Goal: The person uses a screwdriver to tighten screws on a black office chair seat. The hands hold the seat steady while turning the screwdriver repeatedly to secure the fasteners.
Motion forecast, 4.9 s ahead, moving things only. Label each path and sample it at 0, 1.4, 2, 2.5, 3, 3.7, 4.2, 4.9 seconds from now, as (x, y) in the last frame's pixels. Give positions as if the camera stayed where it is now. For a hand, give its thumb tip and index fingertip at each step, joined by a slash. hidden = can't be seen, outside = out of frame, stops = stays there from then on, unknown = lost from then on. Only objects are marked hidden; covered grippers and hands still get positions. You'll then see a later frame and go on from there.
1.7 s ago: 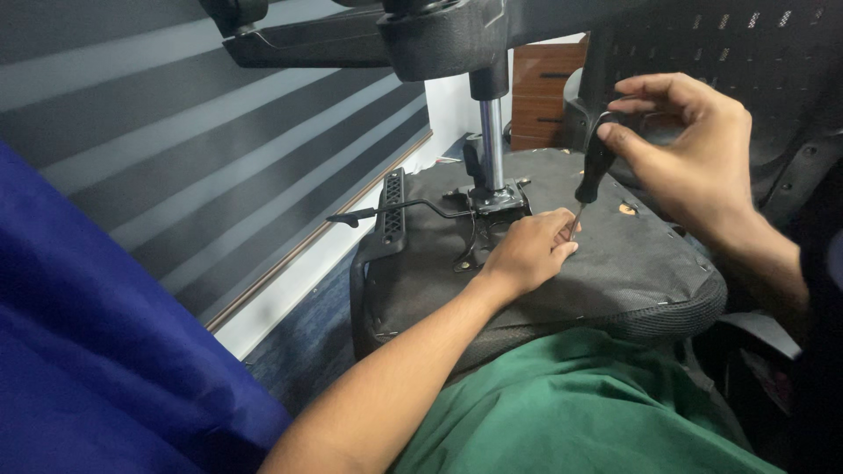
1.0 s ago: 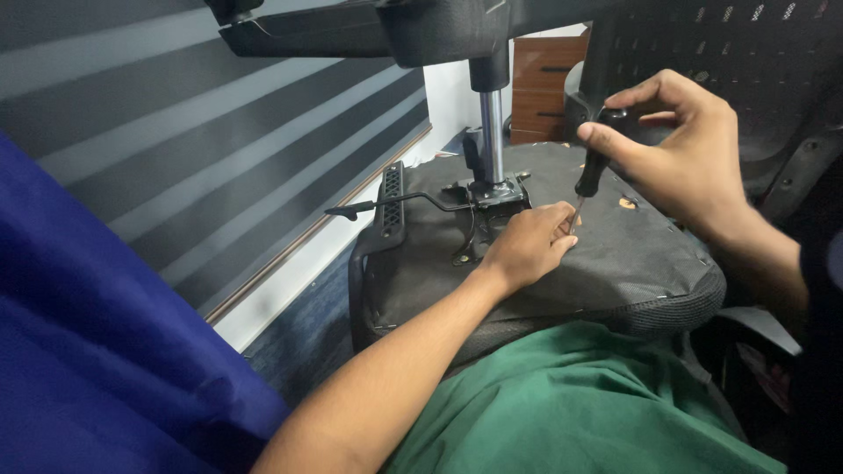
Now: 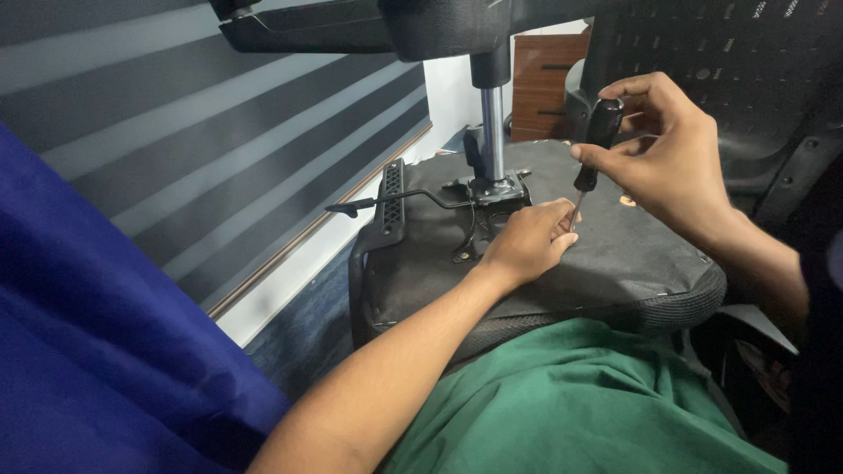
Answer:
black-handled screwdriver: (590, 169) (594, 171) (594, 174) (588, 178) (599, 176) (589, 172) (609, 173) (596, 170)
left hand: (576, 238)/(571, 223) (587, 218)/(577, 180) (611, 192)/(586, 176) (615, 195)/(584, 179) (615, 201)/(585, 175) (613, 196)/(577, 184) (618, 198)/(594, 171) (615, 194)/(582, 168)
right hand: (584, 154)/(610, 99) (591, 135)/(612, 104) (594, 128)/(618, 112) (587, 139)/(603, 114) (600, 122)/(619, 111) (595, 139)/(632, 101) (608, 120)/(633, 114) (619, 119)/(628, 96)

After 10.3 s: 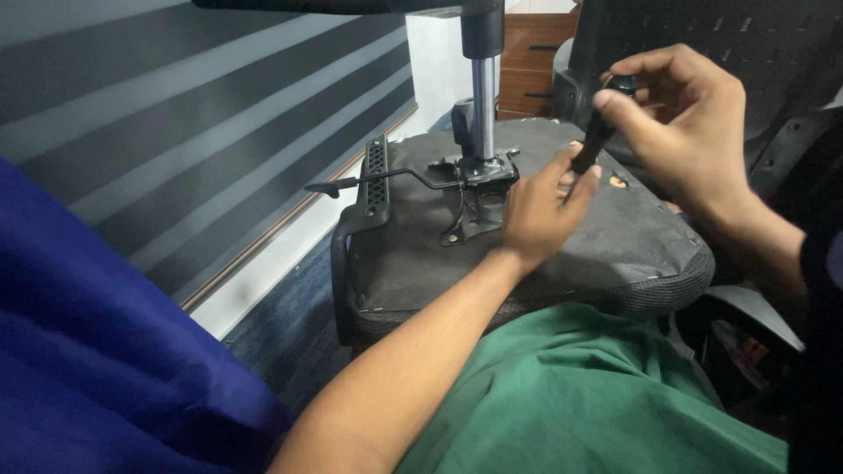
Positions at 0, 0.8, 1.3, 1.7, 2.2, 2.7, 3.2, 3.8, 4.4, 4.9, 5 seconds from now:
left hand: (598, 175)/(588, 160) (589, 173)/(580, 150) (598, 175)/(592, 150) (611, 180)/(587, 145) (603, 173)/(589, 146) (603, 171)/(586, 146) (599, 172)/(580, 151) (606, 178)/(573, 159) (595, 174)/(586, 147) (600, 166)/(589, 142) (610, 177)/(594, 155)
right hand: (601, 96)/(615, 75) (625, 96)/(627, 72) (627, 100)/(627, 81) (624, 91)/(634, 70) (632, 97)/(630, 77) (624, 92)/(624, 80) (623, 97)/(626, 80) (597, 97)/(608, 97) (630, 102)/(628, 84) (629, 103)/(632, 76) (621, 102)/(642, 84)

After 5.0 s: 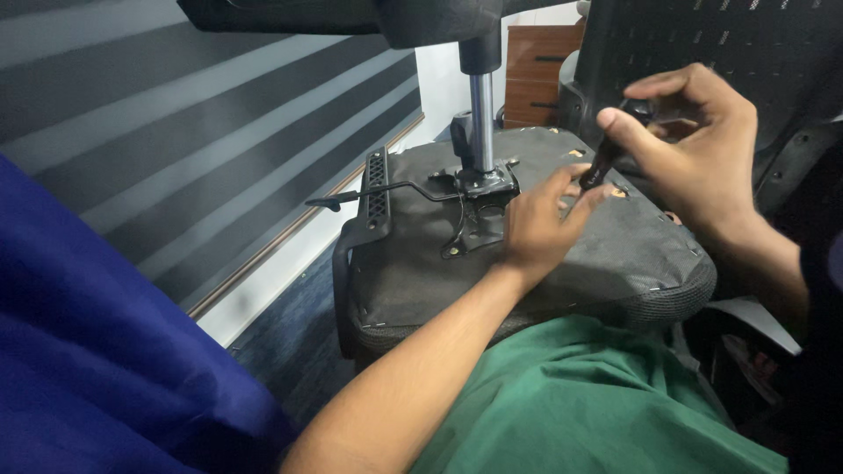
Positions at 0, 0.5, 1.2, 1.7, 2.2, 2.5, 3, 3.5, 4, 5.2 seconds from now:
black-handled screwdriver: (601, 165) (594, 169) (590, 167) (584, 172) (588, 166) (585, 171) (591, 168) (601, 158) stops
left hand: (608, 192)/(592, 170) (609, 194)/(578, 171) (595, 185)/(583, 165) (601, 193)/(581, 163) (597, 192)/(580, 166) (606, 191)/(580, 164) (601, 189)/(588, 158) (598, 188)/(592, 160) (599, 191)/(591, 159) (567, 229)/(560, 223)
right hand: (617, 120)/(637, 102) (608, 119)/(621, 102) (620, 126)/(620, 105) (611, 135)/(615, 113) (620, 125)/(611, 104) (607, 128)/(618, 97) (617, 123)/(626, 96) (629, 116)/(644, 81) (627, 117)/(636, 93) (633, 103)/(639, 80)

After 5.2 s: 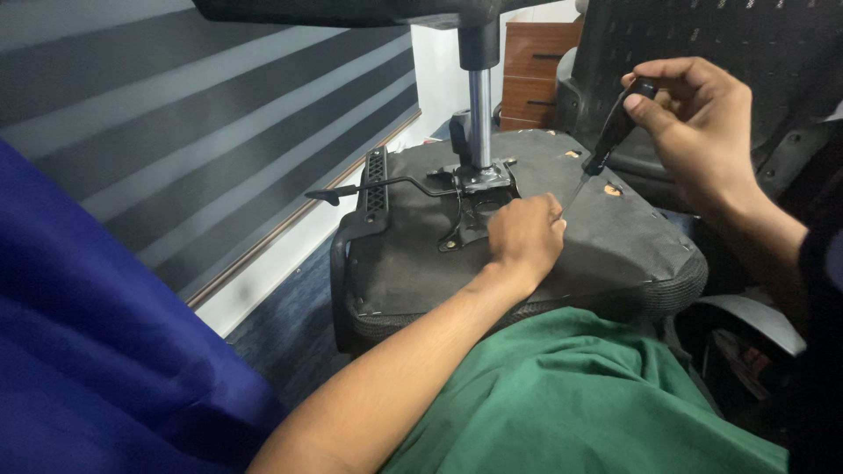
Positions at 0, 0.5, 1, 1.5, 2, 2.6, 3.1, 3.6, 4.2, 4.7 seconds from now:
black-handled screwdriver: (601, 154) (581, 152) (562, 157) (543, 164) (545, 172) (536, 189) (546, 191) (557, 177) (560, 175) (551, 176)
right hand: (630, 97)/(636, 73) (602, 102)/(612, 65) (560, 112)/(564, 83) (524, 137)/(526, 112) (534, 152)/(525, 124) (520, 170)/(504, 147) (519, 163)/(527, 148) (542, 141)/(555, 125) (541, 141)/(553, 116) (550, 142)/(550, 122)

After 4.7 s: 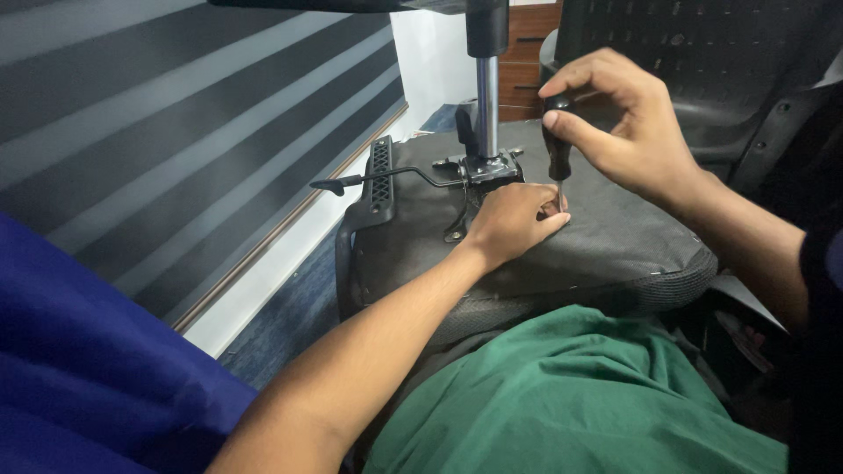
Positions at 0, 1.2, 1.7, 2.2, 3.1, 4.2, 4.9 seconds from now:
black-handled screwdriver: (558, 159) (571, 154) (568, 153) (565, 160) (569, 155) (579, 149) (576, 154)
right hand: (557, 123)/(557, 102) (554, 112)/(568, 85) (561, 110)/(569, 70) (568, 124)/(569, 96) (572, 113)/(567, 87) (583, 85)/(586, 66) (560, 109)/(587, 84)

